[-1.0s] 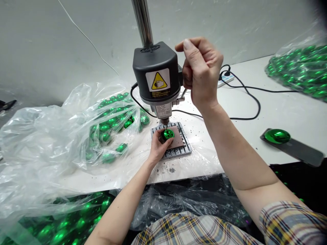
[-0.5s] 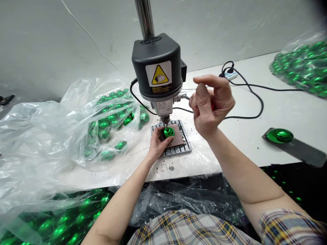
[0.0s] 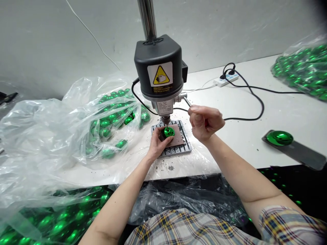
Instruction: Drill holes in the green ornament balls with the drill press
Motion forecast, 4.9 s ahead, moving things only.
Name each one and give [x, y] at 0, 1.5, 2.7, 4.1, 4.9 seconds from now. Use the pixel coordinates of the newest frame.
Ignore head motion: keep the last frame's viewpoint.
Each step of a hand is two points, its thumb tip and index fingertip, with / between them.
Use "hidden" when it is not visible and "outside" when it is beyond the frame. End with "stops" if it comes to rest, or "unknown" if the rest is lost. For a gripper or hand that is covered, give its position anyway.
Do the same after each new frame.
drill press feed lever with red knob: [193, 109] [189, 88] [189, 87] [191, 84] [191, 84]
green ornament ball: [122, 144] [122, 144] [121, 141] [160, 132] [168, 131]
right hand: [192, 119]/[185, 112] [190, 52]/[183, 48] [185, 48]/[182, 48] [188, 33]/[184, 47] [187, 38]/[184, 45]

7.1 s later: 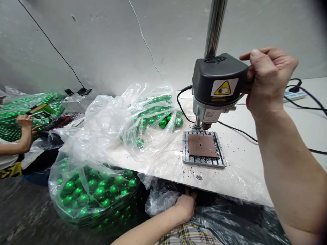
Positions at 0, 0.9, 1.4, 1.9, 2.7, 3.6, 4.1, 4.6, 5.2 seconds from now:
drill press feed lever with red knob: [242, 95] [242, 92] [244, 90] [245, 93] [249, 94] [250, 93] [258, 108] [250, 115] [246, 94]
green ornament ball: [163, 122] [161, 121] [165, 124] [177, 136] [196, 134] [202, 138] stops
left hand: [196, 208]/[200, 196] [165, 122]/[164, 118] [163, 120]/[171, 123] [176, 128]/[182, 135] [200, 137]/[193, 130] [207, 145]/[200, 134] stops
right hand: [251, 56]/[241, 59] [248, 56]/[240, 60] [251, 53]/[244, 59] [256, 47]/[247, 57] [258, 45]/[250, 58] [259, 43]/[251, 54] [261, 92]/[254, 87] [251, 117]/[247, 112] [244, 62]/[241, 54]

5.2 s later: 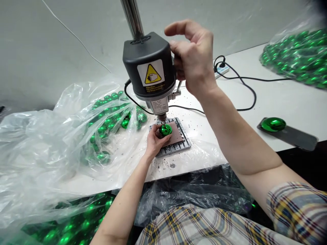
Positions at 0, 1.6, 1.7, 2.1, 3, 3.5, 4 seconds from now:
drill press feed lever with red knob: [181, 80] [182, 81] [182, 81] [182, 74] stops
clear plastic liner bag: [186, 192] [186, 192] [186, 192] [187, 199] [195, 228] [191, 206] hidden
left hand: [172, 135]/[163, 128] [166, 177]/[168, 176] [168, 179]/[170, 179] [172, 197]/[170, 190] [170, 241]/[166, 232] [90, 158]/[75, 161] [82, 153]/[84, 152]
right hand: [169, 45]/[163, 36] [172, 37]/[177, 40] [171, 36]/[177, 41] [200, 29]/[203, 28] [193, 209]/[194, 202] [194, 202]/[196, 203] unknown

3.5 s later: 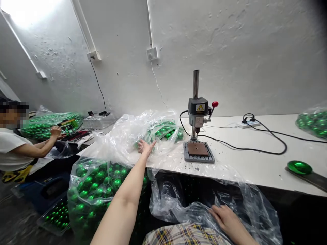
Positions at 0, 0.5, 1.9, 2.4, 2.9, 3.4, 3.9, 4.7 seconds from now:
left hand: [153, 138]/[144, 138] [149, 136]/[150, 136] [153, 119]/[155, 120] [155, 131]/[147, 122] [152, 132]/[148, 126] [158, 141]/[155, 146] [169, 139]/[168, 138] [181, 133]/[186, 135]

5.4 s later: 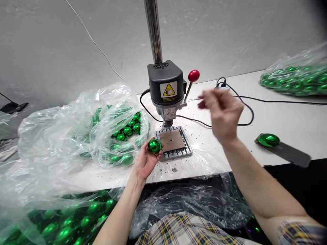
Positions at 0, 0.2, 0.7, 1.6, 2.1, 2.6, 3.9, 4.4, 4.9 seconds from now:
drill press feed lever with red knob: [189, 88] [189, 88] [188, 89] [188, 90] [188, 89] [190, 99] stops
green ornament ball: [154, 146] [153, 141] [158, 140] [171, 135] [171, 137] [171, 137] [170, 138] [171, 190] hidden
left hand: [152, 140]/[156, 139] [150, 136]/[154, 139] [156, 134]/[157, 133] [174, 140]/[169, 131] [174, 140]/[169, 132] [175, 141]/[170, 133] [173, 142]/[167, 135] [174, 187]/[171, 184] [168, 179]/[167, 180]
right hand: [200, 98]/[197, 98] [192, 53]/[191, 65] [182, 38]/[188, 68] [177, 44]/[186, 71] [179, 51]/[191, 72] [196, 67]/[201, 96] [185, 61]/[196, 86] [193, 59]/[196, 80] [190, 63]/[194, 83]

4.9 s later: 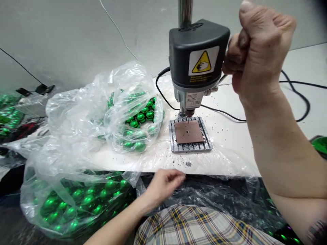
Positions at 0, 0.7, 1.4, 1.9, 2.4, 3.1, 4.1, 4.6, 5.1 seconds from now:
drill press feed lever with red knob: [226, 75] [227, 72] [229, 71] [232, 71] [239, 67] [237, 68] [234, 78] stops
green ornament ball: hidden [145, 112] [169, 127] [170, 128] [183, 126] [188, 127] [184, 126] [173, 126] [181, 130]
left hand: [181, 173]/[179, 172] [144, 110]/[144, 107] [166, 122]/[170, 123] [169, 124]/[166, 123] [187, 128]/[177, 122] [193, 133]/[187, 122] [190, 130]/[180, 123] [170, 124]/[168, 122] [187, 137]/[175, 133]
right hand: [242, 13]/[247, 48] [240, 6]/[245, 49] [242, 4]/[248, 45] outside/[248, 44] outside/[252, 41] outside/[251, 43] [258, 9]/[247, 71] [251, 13]/[250, 71] [246, 21]/[251, 69]

